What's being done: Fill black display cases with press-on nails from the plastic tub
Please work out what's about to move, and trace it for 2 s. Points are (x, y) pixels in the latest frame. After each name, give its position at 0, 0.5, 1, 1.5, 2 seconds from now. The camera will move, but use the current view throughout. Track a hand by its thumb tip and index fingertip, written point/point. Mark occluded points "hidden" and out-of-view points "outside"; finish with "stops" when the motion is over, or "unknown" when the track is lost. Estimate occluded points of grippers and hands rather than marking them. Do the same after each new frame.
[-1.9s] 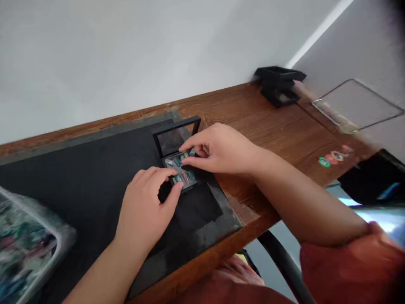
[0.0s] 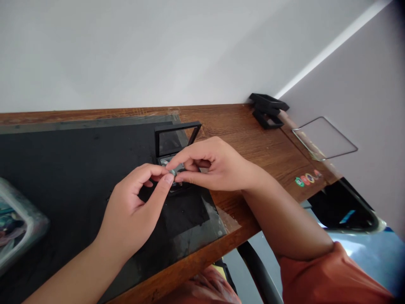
left hand: (171, 174)/(173, 178) (171, 173)/(172, 177) (171, 177)/(175, 183) (166, 167)/(168, 168) (171, 172)/(172, 179)
right hand: (176, 179)/(167, 169) (177, 176)/(170, 167) (180, 172)/(170, 174) (179, 175)/(173, 174) (176, 173)/(169, 172)

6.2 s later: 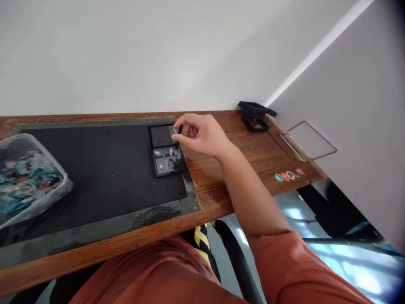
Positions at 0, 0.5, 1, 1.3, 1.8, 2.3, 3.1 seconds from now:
teal press-on nail: (175, 131) (173, 141) (167, 151) stops
right hand: (175, 136)/(177, 130) (174, 146)/(174, 141) (168, 156)/(170, 150) (168, 157)/(169, 149) (178, 155)/(176, 148) (171, 144)/(173, 142) (171, 142)/(174, 142)

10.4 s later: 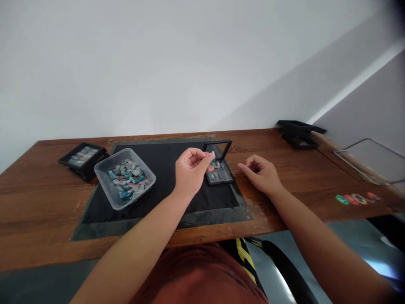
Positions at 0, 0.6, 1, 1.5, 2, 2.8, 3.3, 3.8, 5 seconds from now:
pale translucent press-on nail: (213, 155) (115, 192) hidden hidden hidden hidden hidden hidden (235, 200)
orange-brown press-on nail: hidden hidden hidden hidden hidden hidden (118, 157) hidden (232, 189)
left hand: (219, 152)/(203, 158) (117, 184)/(103, 188) (115, 183)/(108, 177) (108, 167)/(110, 163) (116, 175)/(114, 178) (120, 177)/(117, 179) (118, 158)/(114, 157) unknown
right hand: (237, 166)/(247, 170) (236, 169)/(246, 174) (235, 171)/(246, 174) (238, 172)/(248, 175) (240, 174)/(249, 176) (242, 172)/(251, 174) (240, 173)/(249, 176) (240, 173)/(248, 176) (238, 185)/(230, 177)

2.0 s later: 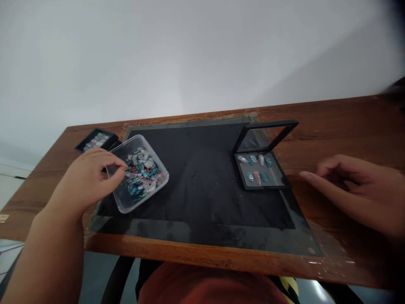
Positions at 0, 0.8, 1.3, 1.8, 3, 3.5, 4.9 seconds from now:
pale translucent press-on nail: hidden hidden hidden hidden (292, 220) (279, 220) (275, 210)
orange-brown press-on nail: hidden hidden (121, 146) hidden (288, 201) hidden (276, 199)
left hand: (124, 167)/(124, 169) (132, 167)/(131, 168) (119, 148)/(118, 146) unknown
right hand: (303, 176)/(318, 178) (309, 174)/(323, 176) (306, 176)/(319, 178) (304, 174)/(317, 179) (304, 198)/(286, 183) (291, 206)/(279, 199) (287, 204)/(281, 198)

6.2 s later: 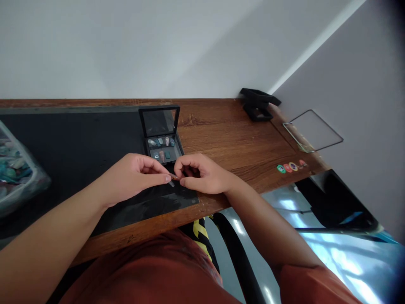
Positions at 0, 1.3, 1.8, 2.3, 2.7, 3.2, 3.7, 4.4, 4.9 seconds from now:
pale translucent press-on nail: (171, 183) (169, 181) (168, 175) (170, 181) (169, 184) (171, 189) (170, 187) (171, 200) (171, 200)
orange-brown press-on nail: (175, 177) (172, 171) (171, 170) (175, 173) (175, 176) (176, 179) (185, 164) (171, 152) (171, 153)
left hand: (175, 178)/(170, 179) (172, 174)/(168, 178) (172, 167)/(170, 170) (174, 173)/(170, 176) (175, 174)/(170, 179) (178, 179)/(173, 183) (176, 176)/(173, 174) (178, 193)/(172, 190) (179, 195)/(170, 191)
right hand: (182, 181)/(182, 181) (181, 174)/(174, 169) (176, 178)/(173, 177) (178, 174)/(166, 161) (177, 190)/(162, 167) (177, 192)/(167, 179) (181, 177)/(178, 161) (170, 159)/(169, 149) (174, 145)/(173, 144)

